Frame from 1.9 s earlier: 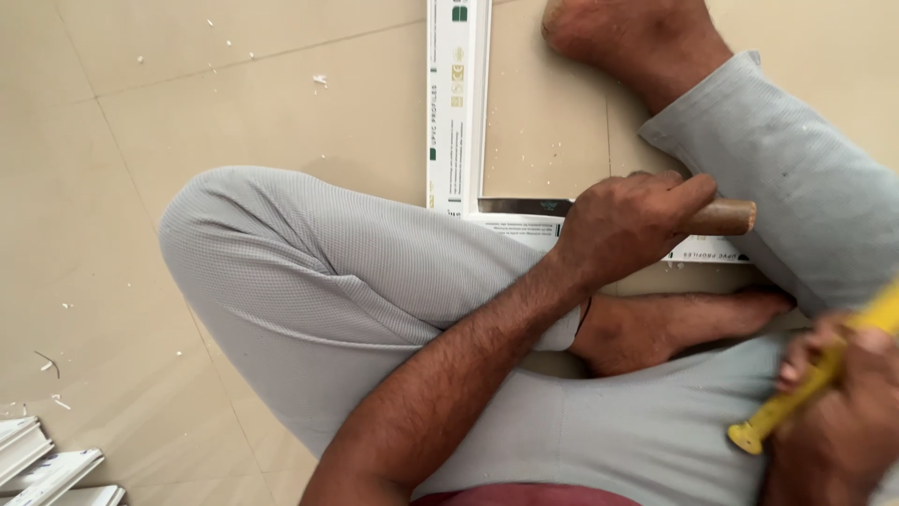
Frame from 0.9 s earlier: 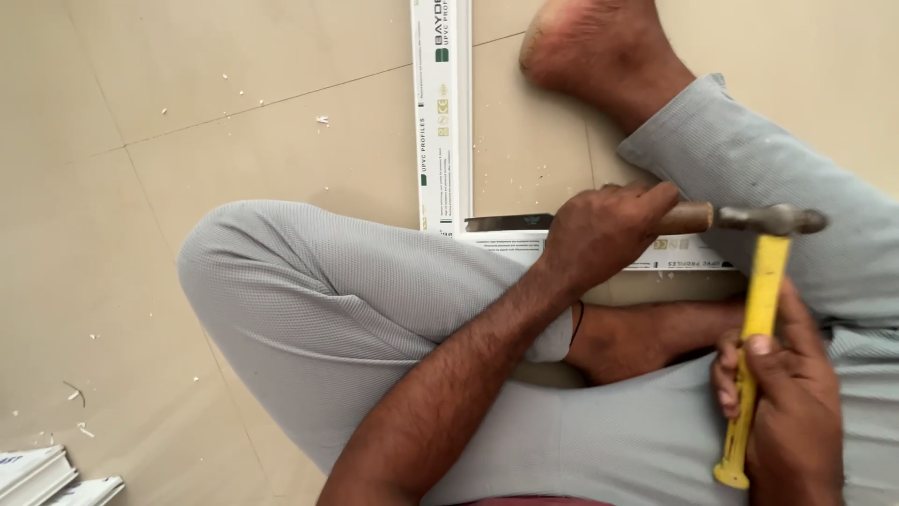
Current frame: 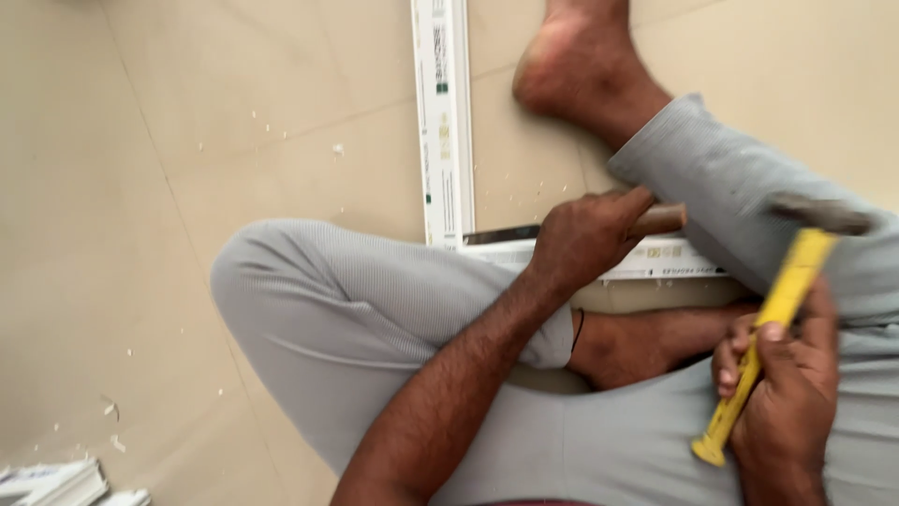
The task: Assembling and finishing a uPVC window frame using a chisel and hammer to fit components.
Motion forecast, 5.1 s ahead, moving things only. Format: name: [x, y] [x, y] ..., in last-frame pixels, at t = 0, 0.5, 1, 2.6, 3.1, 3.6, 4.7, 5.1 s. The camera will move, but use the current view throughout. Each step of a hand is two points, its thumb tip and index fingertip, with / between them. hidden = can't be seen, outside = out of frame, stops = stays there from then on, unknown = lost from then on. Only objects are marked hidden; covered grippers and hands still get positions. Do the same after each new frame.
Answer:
wooden-handled chisel: [576, 228] [586, 231] [577, 227] [589, 239] [592, 227] [584, 228] [617, 199] [411, 186]
yellow-handled ball-peen hammer: [774, 318] [770, 312] [817, 368] [732, 303] [768, 343] [795, 376] [751, 312] [725, 311]
left hand: [653, 218]/[640, 207] [663, 224]/[651, 215] [662, 229]/[634, 214] [647, 228]/[643, 225] [652, 208]/[639, 211] [642, 217]/[629, 215] [653, 238]/[646, 172] [470, 167]/[442, 176]
right hand: [775, 324]/[816, 271] [762, 321]/[801, 263] [789, 358]/[864, 320] [730, 311]/[750, 257] unknown

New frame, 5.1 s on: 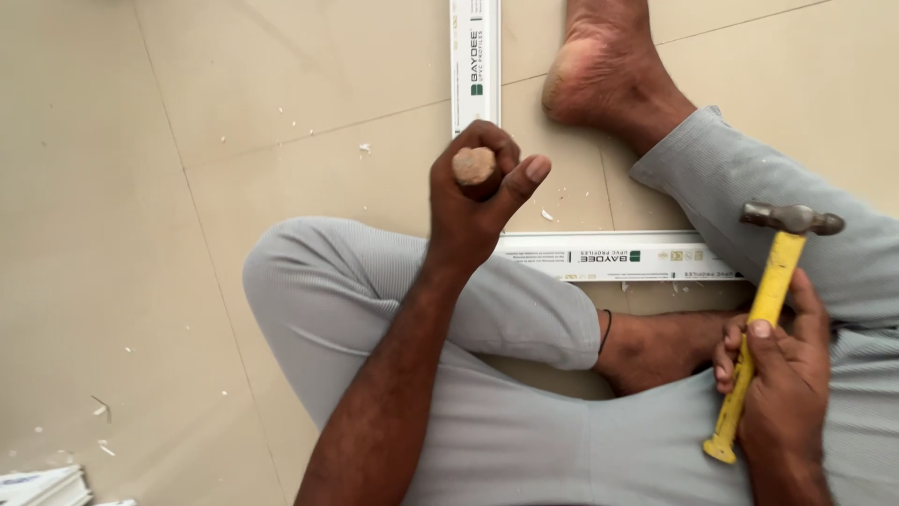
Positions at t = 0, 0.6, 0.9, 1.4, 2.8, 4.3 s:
wooden-handled chisel: [479, 180] [463, 188] [449, 177] [505, 198] [494, 220] [470, 216]
yellow-handled ball-peen hammer: [763, 316] [759, 328] [749, 341] [827, 328] [699, 270] [666, 266]
left hand: [541, 162]/[509, 171] [506, 149]/[482, 165] [488, 136]/[466, 152] [569, 202]/[537, 200] [556, 226]/[524, 227] [525, 204]/[500, 218]
right hand: [759, 324]/[797, 272] [755, 331]/[790, 278] [747, 345]/[775, 288] [791, 380]/[819, 296] [688, 300]/[711, 228] [659, 286]/[669, 239]

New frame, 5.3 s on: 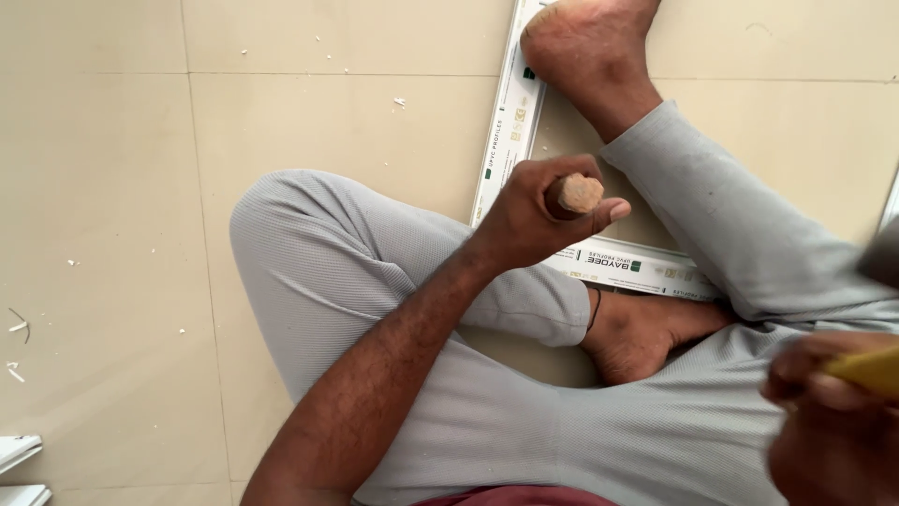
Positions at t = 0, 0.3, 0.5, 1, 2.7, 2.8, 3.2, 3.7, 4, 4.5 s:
wooden-handled chisel: [562, 201] [570, 207] [574, 200] [565, 283] [565, 275] [565, 273] [565, 263] [562, 263] [554, 277] [567, 286]
yellow-handled ball-peen hammer: [868, 368] [760, 310] [803, 287] [703, 266] [805, 363] [818, 363] [865, 362] outside [741, 370] [726, 344]
left hand: [625, 214]/[590, 210] [632, 227]/[609, 212] [633, 217]/[613, 203] [617, 322]/[609, 299] [624, 301]/[602, 300] [624, 293]/[599, 295] [628, 279]/[600, 278] [627, 278]/[591, 282] [617, 305]/[593, 298] [635, 315]/[612, 309]
right hand: [756, 341]/[779, 292] [725, 337]/[762, 284] [746, 330]/[811, 261] [690, 281]/[715, 241] [755, 395]/[791, 339] unknown

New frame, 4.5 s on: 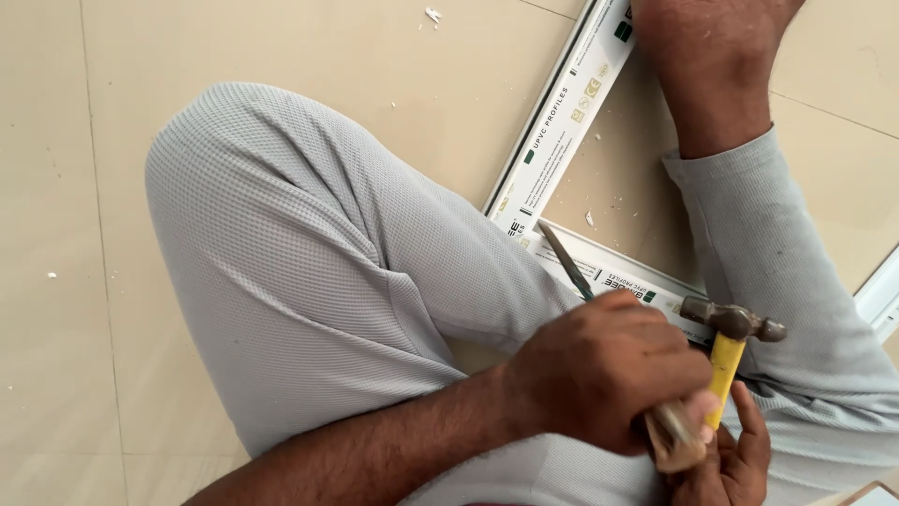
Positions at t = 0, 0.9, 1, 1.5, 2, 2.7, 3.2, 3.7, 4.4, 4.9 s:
wooden-handled chisel: [621, 344] [721, 138] [699, 119] [696, 179] [697, 200] [635, 322] [677, 232] [689, 238] [697, 245] [679, 265]
yellow-handled ball-peen hammer: [716, 394] [713, 407] [716, 406] [793, 443] outside [731, 348] [669, 344] [671, 343] [679, 345] [797, 367]
left hand: [709, 414]/[678, 396] [827, 178]/[818, 118] [815, 147]/[780, 116] [797, 215]/[784, 157] [788, 237]/[787, 160] [664, 368]/[664, 336] [725, 288]/[728, 224] [735, 295]/[735, 228] [734, 306]/[735, 237] [717, 323]/[725, 252]

